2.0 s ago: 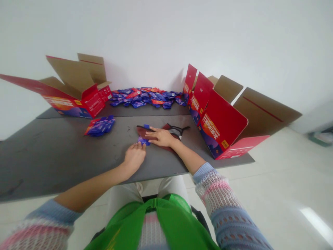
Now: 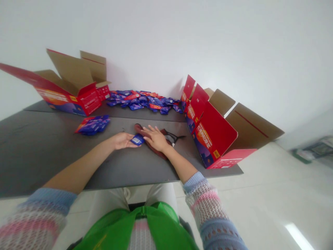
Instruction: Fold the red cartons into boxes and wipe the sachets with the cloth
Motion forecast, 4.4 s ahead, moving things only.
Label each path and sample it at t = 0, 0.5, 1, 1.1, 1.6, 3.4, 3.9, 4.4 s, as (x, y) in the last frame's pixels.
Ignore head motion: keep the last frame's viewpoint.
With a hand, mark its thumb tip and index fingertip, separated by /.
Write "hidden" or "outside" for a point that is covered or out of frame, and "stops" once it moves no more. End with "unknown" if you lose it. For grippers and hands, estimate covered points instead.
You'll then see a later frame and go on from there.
brown cloth with black trim: (156, 139) (161, 136) (147, 138) (147, 137) (159, 134) (161, 136) (161, 137) (158, 137)
blue sachet: (138, 140) (140, 138) (142, 133) (142, 132) (140, 139) (87, 124) (85, 126) (82, 128)
left hand: (135, 139)/(140, 138) (135, 138)/(140, 137) (135, 139)/(141, 138) (136, 140)/(141, 138) (136, 140)/(140, 138) (92, 128)/(93, 126) unknown
right hand: (143, 139)/(140, 132) (148, 136)/(145, 131) (138, 145)/(131, 139) (139, 146)/(131, 139) (148, 137)/(144, 131) stops

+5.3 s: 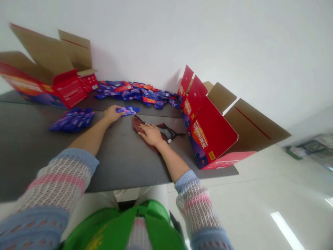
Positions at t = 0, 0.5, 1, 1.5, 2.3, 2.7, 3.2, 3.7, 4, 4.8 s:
brown cloth with black trim: (152, 132) (153, 129) (148, 136) (137, 140) (140, 136) (142, 136) (140, 138) (148, 134) (143, 135) (155, 132)
blue sachet: (127, 110) (119, 121) (124, 134) (126, 130) (129, 131) (125, 132) (130, 127) (126, 130) (126, 130) (129, 128)
left hand: (125, 112)/(121, 109) (117, 125)/(113, 124) (114, 143)/(126, 142) (104, 153)/(121, 153) (116, 135)/(119, 137) (116, 134)/(119, 135) (118, 131)/(119, 133) (117, 134)/(120, 134) (117, 134)/(119, 135) (124, 128)/(123, 123)
right hand: (138, 133)/(137, 127) (150, 121)/(150, 116) (133, 135)/(132, 128) (122, 148)/(116, 140) (127, 144)/(121, 136) (130, 136)/(126, 129) (128, 141)/(123, 133) (135, 133)/(133, 127) (134, 133)/(129, 123) (141, 128)/(142, 123)

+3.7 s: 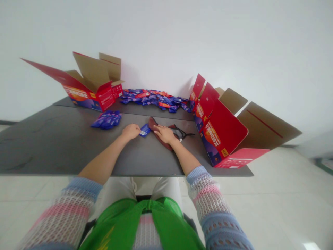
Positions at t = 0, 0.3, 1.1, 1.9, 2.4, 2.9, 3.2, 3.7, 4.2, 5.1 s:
brown cloth with black trim: (164, 133) (162, 134) (170, 133) (156, 137) (166, 133) (155, 135) (164, 133) (156, 137) (164, 133) (164, 135)
blue sachet: (146, 130) (146, 130) (149, 128) (153, 129) (150, 134) stops
left hand: (139, 132)/(141, 133) (139, 132)/(140, 134) (145, 127)/(144, 123) (145, 129)/(149, 130) (147, 133)/(150, 132) unknown
right hand: (154, 132)/(152, 127) (154, 131)/(150, 123) (159, 128)/(159, 124) (144, 140)/(140, 130) (155, 131)/(154, 125) (145, 139)/(140, 131) (153, 133)/(151, 126) (149, 136)/(145, 127) (154, 131)/(153, 124) (154, 133)/(152, 126)

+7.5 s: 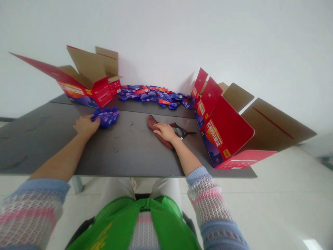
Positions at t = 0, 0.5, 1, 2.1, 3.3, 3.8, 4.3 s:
blue sachet: (95, 117) (90, 118) (86, 118) stops
red sachet: hidden hidden (163, 100) (156, 110) (149, 129) (145, 129) (149, 128)
left hand: (101, 119)/(94, 117) (98, 104)/(104, 100) (138, 101)/(140, 100) (148, 113)/(154, 110) (149, 144)/(148, 137) (146, 140)/(148, 137) (145, 141)/(148, 137)
right hand: (154, 131)/(152, 125) (154, 132)/(152, 125) (152, 132)/(151, 126) (156, 124)/(153, 120) (157, 125)/(156, 124) (150, 135)/(146, 127) (160, 123)/(158, 118)

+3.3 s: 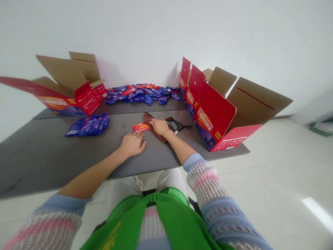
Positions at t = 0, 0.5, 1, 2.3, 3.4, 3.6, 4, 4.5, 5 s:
brown cloth with black trim: (161, 127) (156, 129) (161, 127) (149, 133) (151, 131) (157, 127) (162, 125) (159, 123) (149, 133)
left hand: (145, 142)/(143, 135) (141, 139)/(143, 135) (141, 139)/(143, 136) (140, 140)/(141, 140) (141, 139)/(143, 136) (141, 138)/(142, 135) (141, 130)/(142, 123) (132, 126)/(136, 127) (135, 133)/(139, 130)
right hand: (150, 122)/(149, 121) (144, 133)/(139, 126) (152, 120)/(149, 115) (140, 133)/(136, 129) (142, 131)/(139, 125) (147, 127)/(146, 120) (152, 123)/(152, 119) (151, 118)/(151, 112) (139, 136)/(134, 127)

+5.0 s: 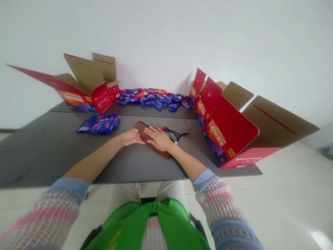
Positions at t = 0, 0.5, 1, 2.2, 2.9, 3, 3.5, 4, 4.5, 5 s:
brown cloth with black trim: (157, 139) (169, 133) (150, 138) (160, 135) (154, 138) (158, 136) (153, 140) (158, 140) (165, 135) (157, 139)
red sachet: (148, 132) (149, 133) (147, 131) (146, 137) (150, 129) (144, 136) (152, 130) (144, 137) (146, 134) (142, 139)
right hand: (147, 141)/(143, 131) (161, 127)/(162, 123) (146, 143)/(138, 136) (152, 135)/(149, 129) (146, 142)/(141, 133) (150, 138)/(147, 129) (149, 139)/(143, 129) (151, 134)/(150, 127) (156, 134)/(153, 125) (148, 142)/(144, 131)

